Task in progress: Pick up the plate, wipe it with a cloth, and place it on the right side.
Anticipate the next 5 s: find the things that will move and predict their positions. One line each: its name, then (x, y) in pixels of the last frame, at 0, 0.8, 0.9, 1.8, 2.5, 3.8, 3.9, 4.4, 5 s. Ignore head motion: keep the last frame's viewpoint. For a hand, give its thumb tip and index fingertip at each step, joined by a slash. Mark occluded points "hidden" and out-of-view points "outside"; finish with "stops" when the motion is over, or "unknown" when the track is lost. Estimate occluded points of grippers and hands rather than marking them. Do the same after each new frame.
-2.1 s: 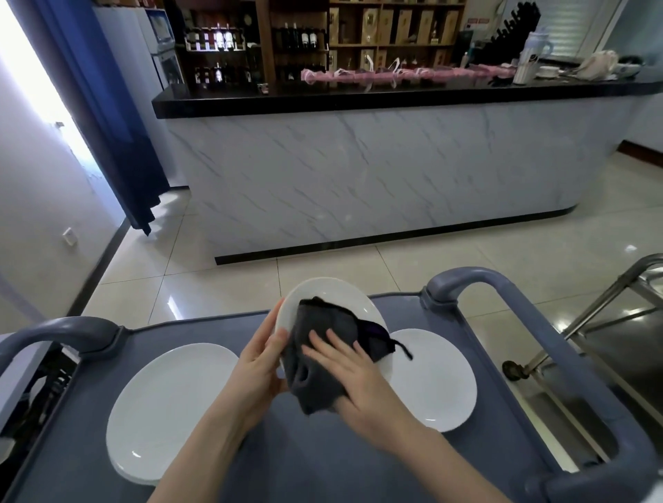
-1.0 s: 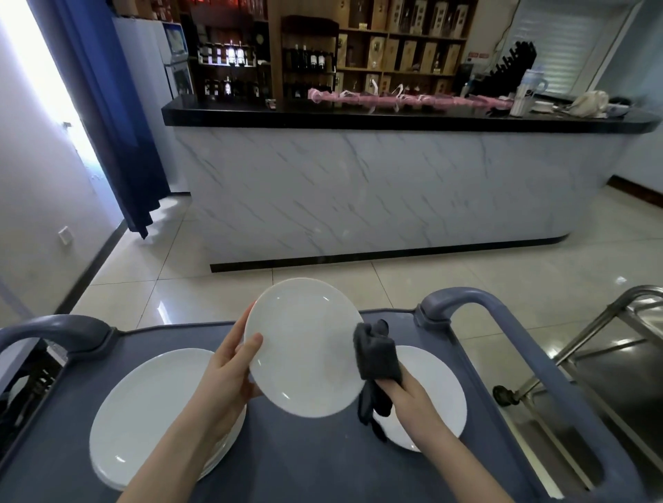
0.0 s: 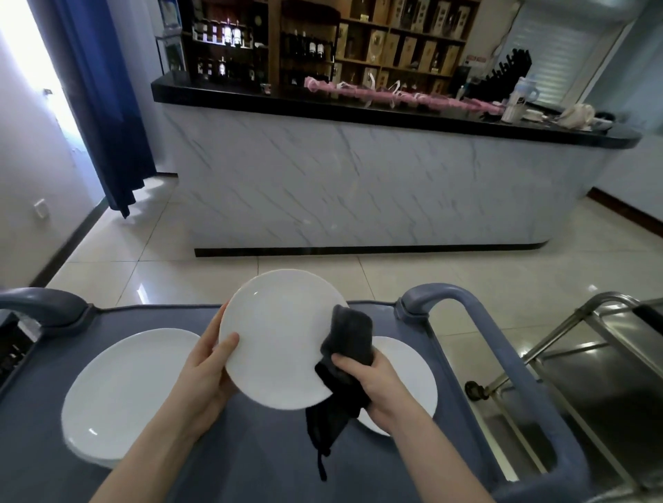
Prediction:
white round plate: (289, 339) (297, 395) (284, 380) (301, 351) (307, 321) (316, 315) (317, 301) (319, 284) (289, 328)
dark gray cloth: (345, 368) (336, 346) (337, 363) (352, 331) (367, 310) (373, 275) (379, 274) (381, 311) (349, 281)
left hand: (240, 334)/(238, 301) (257, 357)/(270, 328) (240, 351)/(249, 320) (263, 326)/(265, 303) (273, 304)/(286, 267) (293, 268)/(303, 248) (280, 251)/(284, 236) (272, 288)/(273, 249) (255, 272)/(267, 261)
right hand: (331, 362)/(335, 349) (322, 352)/(325, 330) (324, 366)/(329, 344) (342, 326)/(350, 308) (349, 312)/(361, 285) (357, 277)/(362, 253) (363, 271)/(373, 250) (364, 305)/(378, 291) (333, 281)/(344, 260)

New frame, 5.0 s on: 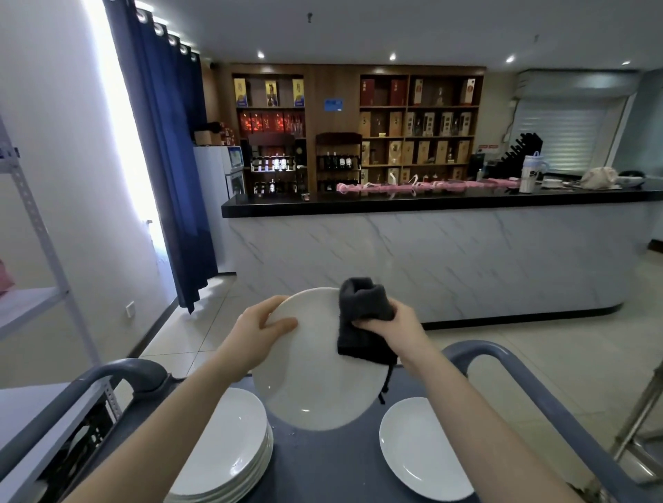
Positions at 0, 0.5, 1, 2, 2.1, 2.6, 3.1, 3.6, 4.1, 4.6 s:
white round plate: (321, 359) (316, 353) (316, 303) (300, 340) (300, 331) (319, 379) (332, 349) (335, 369) (339, 349) (338, 349)
dark gray cloth: (366, 322) (367, 339) (366, 301) (349, 328) (346, 346) (342, 331) (379, 356) (360, 331) (381, 373) (384, 344)
left hand: (295, 316)/(303, 306) (283, 319)/(289, 309) (276, 300)/(272, 281) (266, 304)/(274, 299) (260, 303)/(267, 298) (302, 332)/(309, 326) (295, 343)/(300, 331) (315, 330)/(320, 336) (304, 320)/(312, 317) (308, 332)/(308, 318)
right hand: (354, 322)/(360, 305) (353, 341)/(361, 325) (353, 295)/(362, 289) (337, 326)/(343, 315) (335, 341)/(339, 336) (332, 335)/(330, 315) (369, 348)/(375, 345) (351, 330)/(355, 317) (368, 366)/(377, 357) (375, 337)/(383, 329)

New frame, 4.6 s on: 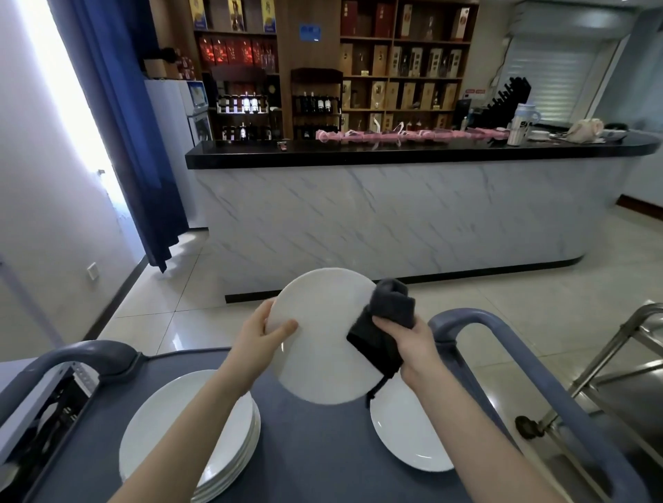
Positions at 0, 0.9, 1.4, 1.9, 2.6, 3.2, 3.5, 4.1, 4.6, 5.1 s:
white round plate: (331, 335) (321, 359) (331, 376) (315, 406) (308, 405) (283, 418) (252, 383) (259, 397) (307, 396) (390, 418)
dark gray cloth: (381, 327) (371, 374) (366, 379) (335, 422) (309, 410) (295, 373) (286, 421) (300, 427) (356, 406) (451, 427)
left hand: (296, 318)/(296, 302) (287, 329)/(293, 318) (290, 336)/(301, 360) (283, 377)/(280, 362) (268, 374)/(270, 361) (241, 378)/(237, 344) (213, 358)/(210, 336) (219, 372)/(219, 355) (267, 371)/(273, 381) (342, 411)/(344, 391)
right hand: (371, 319)/(380, 310) (359, 369)/(363, 356) (374, 385)/(364, 362) (329, 444)/(310, 397) (310, 435)/(289, 379) (305, 385)/(285, 344) (294, 450)/(278, 394) (321, 451)/(309, 392) (359, 393)/(359, 386) (441, 410)/(449, 411)

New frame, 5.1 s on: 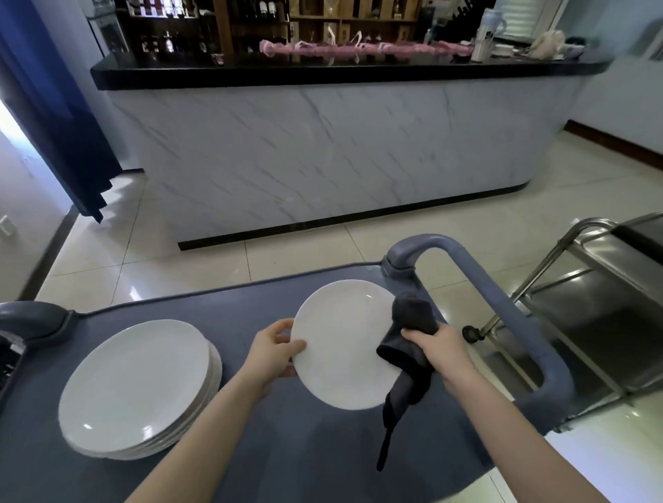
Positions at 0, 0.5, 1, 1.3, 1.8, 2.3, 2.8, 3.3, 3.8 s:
white round plate: (350, 344) (382, 343) (388, 341) stops
dark gray cloth: (408, 345) (453, 366) (452, 363) (442, 360) (398, 343) (230, 373) (221, 380) (284, 345) (294, 337)
white round plate: (135, 385) (135, 385) (135, 385) (135, 385) (135, 385) (135, 385) (145, 381) (202, 345) (260, 333)
left hand: (302, 344)/(303, 325) (339, 347)/(339, 331) (347, 345)/(351, 338) (340, 345)/(344, 338) (278, 329)/(287, 318) (101, 389)/(84, 362) (90, 388)/(73, 374) (152, 359)/(135, 341) (220, 342)/(204, 322)
right hand: (399, 332)/(407, 331) (443, 356)/(440, 350) (443, 349)/(438, 345) (434, 350)/(429, 341) (386, 329)/(385, 320) (216, 361)/(216, 360) (209, 369)/(213, 371) (275, 331)/(275, 332) (301, 356)/(295, 302)

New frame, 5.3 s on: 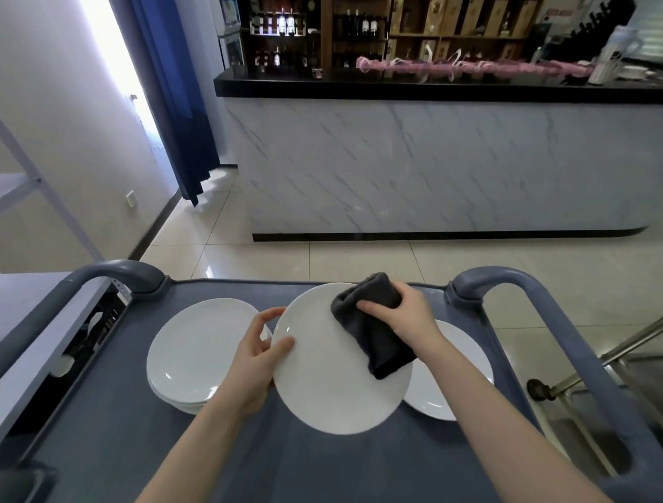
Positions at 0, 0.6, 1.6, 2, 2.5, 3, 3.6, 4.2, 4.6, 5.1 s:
dark gray cloth: (374, 325) (371, 357) (364, 348) (364, 339) (382, 331) (374, 331) (380, 351) (369, 360) (350, 322) (352, 370)
white round plate: (342, 358) (326, 345) (318, 371) (340, 298) (332, 325) (329, 321) (331, 367) (332, 320) (339, 366) (318, 308)
left hand: (297, 338)/(292, 313) (281, 329)/(280, 302) (307, 314)/(328, 300) (307, 324)/(282, 288) (284, 325)/(292, 276) (280, 327)/(282, 287) (296, 333)/(324, 300) (298, 330)/(292, 298) (307, 341)/(323, 308) (281, 309)/(281, 280)
right hand: (356, 303)/(370, 293) (353, 340)/(366, 321) (344, 342)/(348, 320) (362, 317)/(364, 321) (363, 322)/(374, 297) (362, 314)/(376, 300) (359, 346)/(370, 321) (356, 341)/(368, 330) (331, 327)/(335, 299) (337, 351)/(349, 336)

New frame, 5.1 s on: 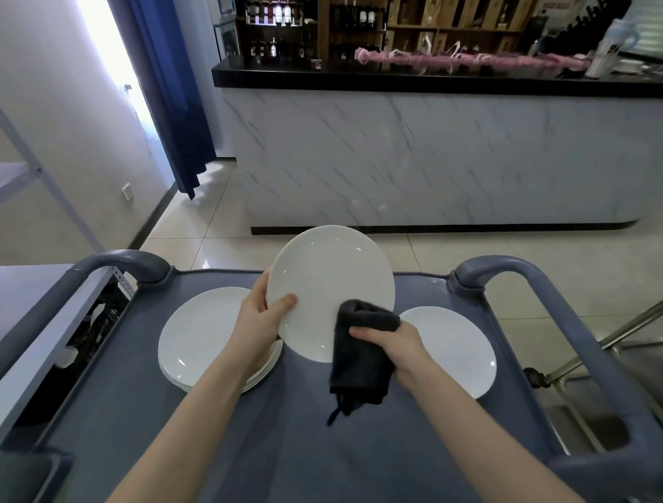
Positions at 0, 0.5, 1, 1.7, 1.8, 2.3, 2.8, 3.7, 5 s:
dark gray cloth: (363, 354) (377, 333) (365, 340) (380, 321) (380, 337) (403, 314) (348, 339) (358, 280) (395, 336)
white round plate: (330, 294) (334, 355) (336, 302) (335, 343) (329, 331) (323, 327) (333, 322) (349, 323) (317, 302)
left hand: (294, 295)/(295, 266) (310, 325)/(326, 297) (311, 321)/(293, 285) (302, 325)/(308, 290) (296, 322)/(299, 288) (273, 303)/(286, 298) (281, 296)/(296, 286) (294, 292)/(310, 282) (269, 288)/(283, 276)
right hand: (349, 335)/(358, 322) (357, 330)/(366, 304) (362, 317)/(367, 316) (364, 308)/(370, 286) (366, 320)/(371, 308) (388, 312)/(402, 297) (321, 371)/(316, 328) (325, 299)/(326, 261) (396, 326)/(391, 301)

